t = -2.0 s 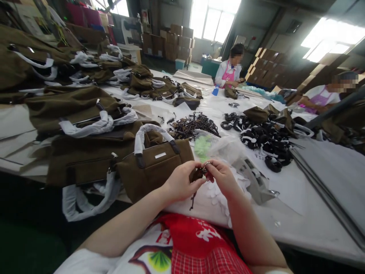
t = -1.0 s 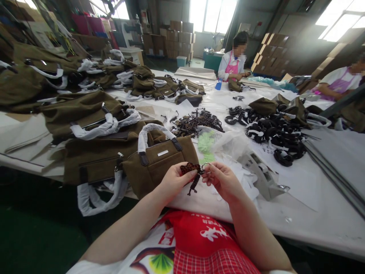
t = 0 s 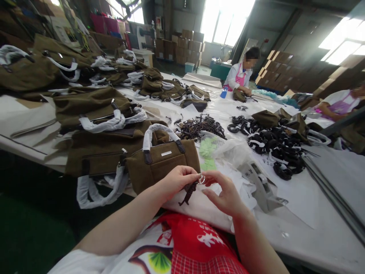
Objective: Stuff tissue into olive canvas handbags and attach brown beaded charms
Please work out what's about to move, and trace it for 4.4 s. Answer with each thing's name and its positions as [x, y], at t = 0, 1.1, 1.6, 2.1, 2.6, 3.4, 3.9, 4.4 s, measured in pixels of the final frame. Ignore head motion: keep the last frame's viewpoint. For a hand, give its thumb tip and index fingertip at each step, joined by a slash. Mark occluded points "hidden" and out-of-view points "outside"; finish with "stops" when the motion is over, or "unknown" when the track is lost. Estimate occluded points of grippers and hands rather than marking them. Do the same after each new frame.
olive canvas handbag: [162, 164] [162, 164] [163, 173] [166, 171] [165, 177] [164, 177] [168, 181] [171, 184]
brown beaded charm: [191, 190] [200, 197] [196, 186] [197, 181] [190, 180] [187, 178] stops
left hand: [204, 177]/[199, 183] [198, 173]/[200, 179] [181, 138]/[177, 141] [174, 130]/[172, 132] [175, 132]/[173, 135] [189, 156]/[188, 156] [187, 156]/[188, 159] [183, 152]/[180, 153]
right hand: [202, 189]/[201, 174] [205, 176]/[202, 184] [200, 165]/[200, 174] [199, 161]/[199, 167] [193, 160]/[193, 166] [187, 157]/[185, 159] [192, 155]/[189, 163] [197, 154]/[195, 155]

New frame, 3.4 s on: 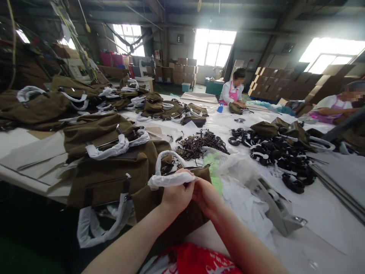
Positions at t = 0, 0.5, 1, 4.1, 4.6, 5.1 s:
olive canvas handbag: [171, 204] [175, 207] [179, 210] [265, 128] stops
olive canvas handbag: [106, 181] [106, 181] [106, 181] [111, 180] [134, 186] [192, 203]
left hand: [194, 178]/[193, 178] [193, 179]/[194, 182] [188, 175]/[185, 175] [74, 203]/[88, 180] unknown
right hand: [193, 179]/[190, 181] [197, 177]/[195, 185] [202, 175]/[200, 176] unknown

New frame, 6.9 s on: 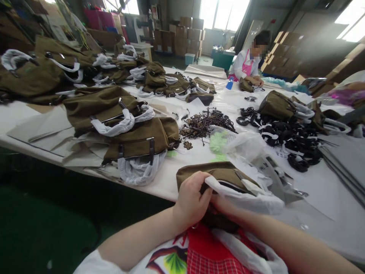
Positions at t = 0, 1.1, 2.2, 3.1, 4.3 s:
olive canvas handbag: [214, 192] [197, 191] [184, 198] [201, 181] [205, 182]
left hand: [208, 186]/[212, 181] [176, 183]/[176, 183] [169, 194]/[170, 195] [191, 167]/[191, 167] [200, 170]/[199, 169]
right hand: [199, 189]/[207, 206] [185, 209]/[184, 206] [229, 163]/[229, 166] [194, 179]/[193, 180] [200, 188]/[200, 191]

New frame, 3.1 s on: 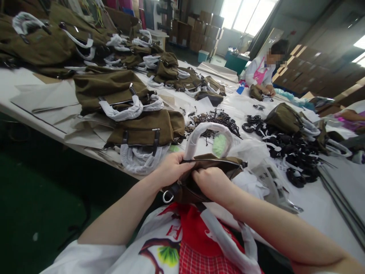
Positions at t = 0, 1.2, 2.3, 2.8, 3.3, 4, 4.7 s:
olive canvas handbag: [205, 179] [209, 181] [214, 183] [209, 206] [196, 201] [198, 187] [196, 179]
left hand: [199, 164]/[197, 164] [208, 168]/[205, 167] [180, 180]/[190, 172] unknown
right hand: [198, 177]/[195, 177] [203, 186]/[201, 189] [196, 182]/[199, 192] [204, 168]/[201, 154] [196, 173]/[192, 173] [198, 152]/[195, 154] [237, 157]/[239, 159]

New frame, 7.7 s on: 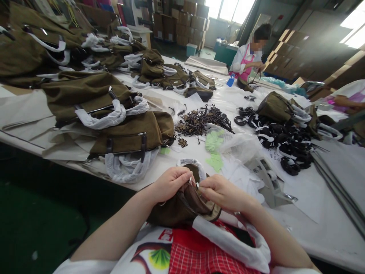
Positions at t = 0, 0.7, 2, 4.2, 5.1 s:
olive canvas handbag: [185, 204] [185, 204] [204, 196] hidden [206, 180]
coiled dark strap with white wrap: hidden hidden hidden [200, 139] [204, 115]
left hand: [195, 173]/[193, 187] [193, 174]/[193, 187] [205, 166]/[198, 176] [193, 136]/[201, 131] [205, 116]/[201, 122]
right hand: [203, 192]/[214, 198] [204, 192]/[213, 198] [215, 181]/[212, 188] unknown

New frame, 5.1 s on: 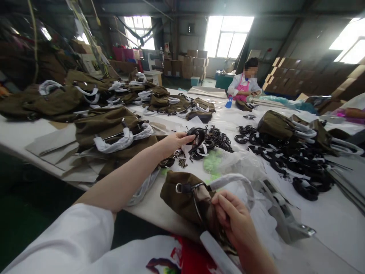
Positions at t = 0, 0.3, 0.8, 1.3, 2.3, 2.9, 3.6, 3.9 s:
olive canvas handbag: [194, 202] [196, 211] [197, 209] [190, 207] [190, 219] [186, 223] [188, 229] [187, 226]
coiled dark strap with white wrap: [196, 138] [185, 173] [196, 177] [190, 173] [175, 181] [179, 197] [179, 209] [179, 208]
left hand: [195, 139]/[195, 144] [196, 184]/[183, 183] [178, 199]/[187, 182] [188, 192]/[188, 186] [180, 198]/[173, 209] [181, 186]/[178, 197] [190, 199]/[190, 204] [191, 197]/[189, 204]
right hand: [219, 197]/[213, 206] [208, 193]/[203, 200] [217, 195]/[212, 198] [201, 210]/[199, 223] [207, 201]/[204, 203] [199, 203]/[199, 199] [199, 211]/[200, 202] [199, 212]/[199, 210]

